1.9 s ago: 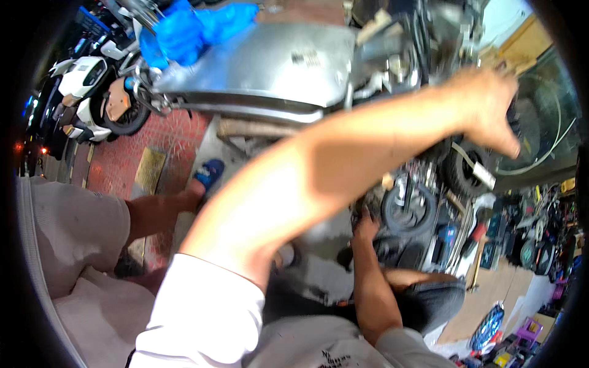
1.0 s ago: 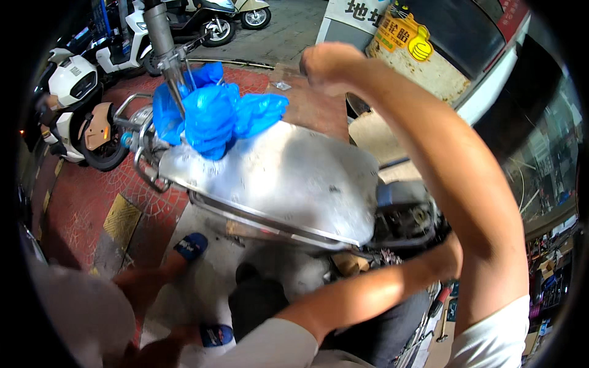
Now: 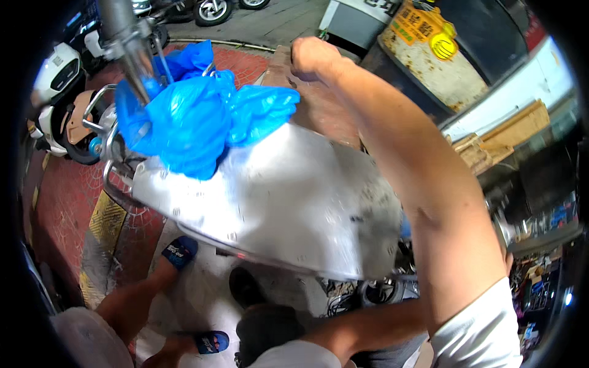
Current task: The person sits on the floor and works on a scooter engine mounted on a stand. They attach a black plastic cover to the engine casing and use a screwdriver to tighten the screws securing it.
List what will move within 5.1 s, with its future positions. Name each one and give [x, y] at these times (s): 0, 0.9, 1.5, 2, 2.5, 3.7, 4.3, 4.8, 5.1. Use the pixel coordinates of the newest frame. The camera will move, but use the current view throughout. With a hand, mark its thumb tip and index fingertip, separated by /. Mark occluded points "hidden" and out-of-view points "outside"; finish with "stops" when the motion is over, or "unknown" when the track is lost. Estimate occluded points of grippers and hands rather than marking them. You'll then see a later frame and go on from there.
small clear plastic bag of screws: [318, 170] [368, 327] [307, 304] [303, 296] [306, 307] [297, 298] hidden hidden hidden
left hand: [386, 273]/[398, 239] [487, 275]/[495, 242] unknown
right hand: [304, 72]/[300, 62] [365, 327]/[368, 318] [301, 304]/[310, 304] [299, 297]/[307, 300] [307, 292]/[300, 300] [301, 302]/[304, 297] [297, 295]/[298, 290] [294, 298]/[293, 296] [289, 299]/[288, 297]

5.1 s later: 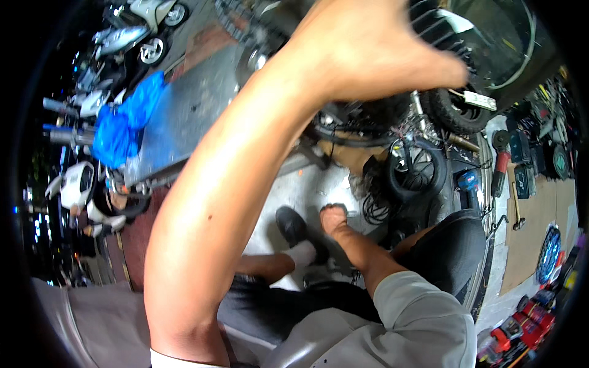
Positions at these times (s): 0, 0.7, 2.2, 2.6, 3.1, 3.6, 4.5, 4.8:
black finned round housing with metal bracket: [438, 33] [403, 40] [416, 46] [413, 54] stops
small metal screw: hidden hidden hidden hidden [429, 31] [439, 23] [434, 17] [441, 20]
left hand: [461, 96]/[442, 9] [421, 82]/[410, 9] [442, 77]/[423, 28] [427, 35]/[420, 26] [421, 24]/[422, 24] [421, 21]/[420, 20] [423, 23]/[419, 22] [420, 18]/[416, 18]
right hand: [325, 218]/[326, 217] [321, 216]/[321, 213] [463, 69]/[460, 69] [440, 33]/[436, 31] [439, 34]/[436, 28] [446, 32]/[449, 22] [444, 31]/[443, 8] [447, 30]/[458, 16]

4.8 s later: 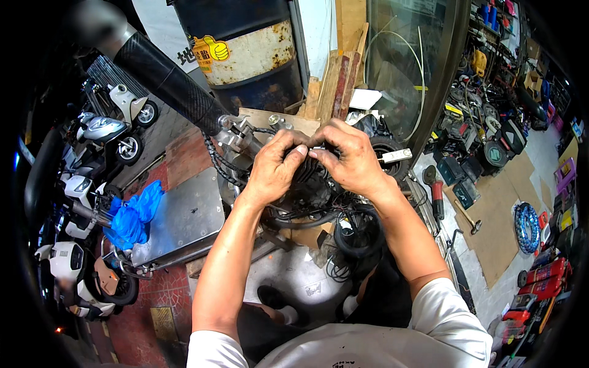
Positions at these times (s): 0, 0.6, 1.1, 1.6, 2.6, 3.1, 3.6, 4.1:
black finned round housing with metal bracket: [305, 169] [288, 160] [282, 156] [282, 155] [289, 156] [294, 158] stops
left hand: [304, 149]/[305, 146] [273, 137]/[282, 134] [268, 130]/[275, 129] [270, 134]/[276, 131] [276, 136]/[284, 133] [284, 143]/[289, 137] [302, 155]/[290, 127] [300, 155]/[290, 127]
right hand: [316, 151]/[319, 142] [320, 153]/[319, 148] [309, 150]/[307, 147] [309, 150]/[307, 143] [308, 151]/[316, 150] [310, 152]/[317, 151] stops

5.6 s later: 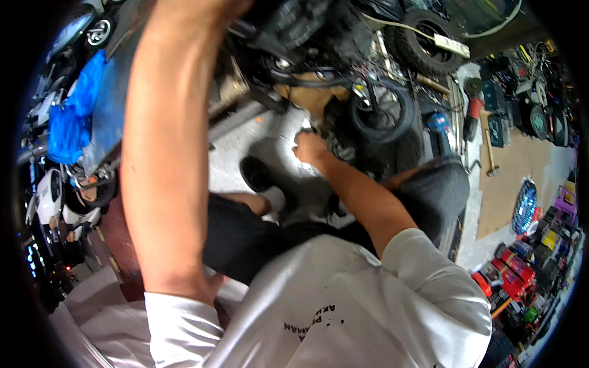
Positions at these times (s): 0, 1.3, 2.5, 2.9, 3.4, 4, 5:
right hand: [292, 148]/[298, 143] outside outside outside outside outside outside

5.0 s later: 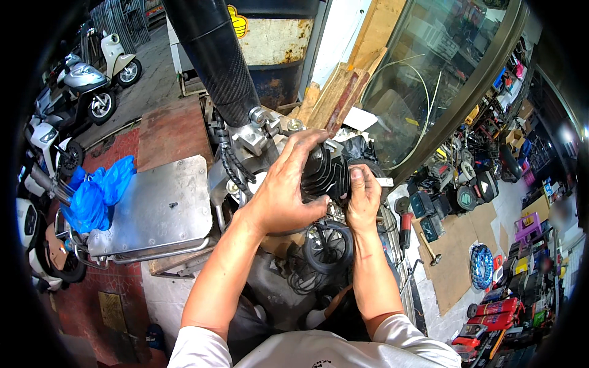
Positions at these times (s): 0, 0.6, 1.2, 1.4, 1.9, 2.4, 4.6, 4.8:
black finned round housing with metal bracket: [324, 173] [331, 169] [298, 168] [254, 144] [288, 158] [319, 164] [296, 188] [296, 190]
green-handled screwdriver: hidden hidden [403, 277] [403, 277] hidden hidden [407, 102] [386, 105]
small metal hex key: hidden [337, 204] [331, 197] [309, 221] hidden hidden hidden hidden
left hand: [327, 198]/[326, 134] [349, 181]/[318, 132] [308, 171]/[291, 132] [250, 138]/[260, 124] [294, 168]/[276, 126] [337, 183]/[306, 136] [310, 193]/[291, 162] [309, 192]/[289, 164]
right hand: [354, 167]/[345, 174] [361, 161]/[344, 165] [347, 169]/[326, 173] [328, 188]/[313, 190] [296, 257]/[298, 256] [403, 265]/[409, 264] [491, 14]/outside [485, 30]/[427, 13]

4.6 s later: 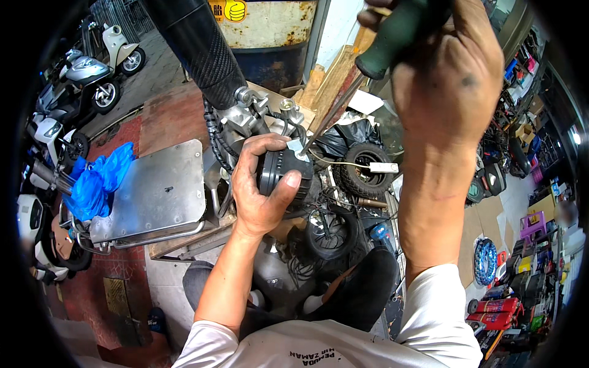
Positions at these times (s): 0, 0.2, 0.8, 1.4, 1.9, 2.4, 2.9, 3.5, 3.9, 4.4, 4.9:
black finned round housing with metal bracket: [284, 172] [284, 174] [282, 178] [282, 165] [267, 167] [279, 165] [271, 159] [281, 167] [292, 172] [326, 186] [329, 179]
green-handled screwdriver: [373, 64] [349, 72] [326, 77] [465, 94] hidden hidden hidden hidden hidden hidden hidden
left hand: [298, 177]/[279, 145] [297, 176]/[278, 147] [292, 178]/[276, 148] [273, 152]/[277, 134] [241, 137]/[263, 131] [297, 192]/[291, 136] [295, 181]/[271, 144] [304, 198]/[277, 149] [326, 203]/[291, 163] [335, 194]/[303, 171] [340, 184]/[324, 164]

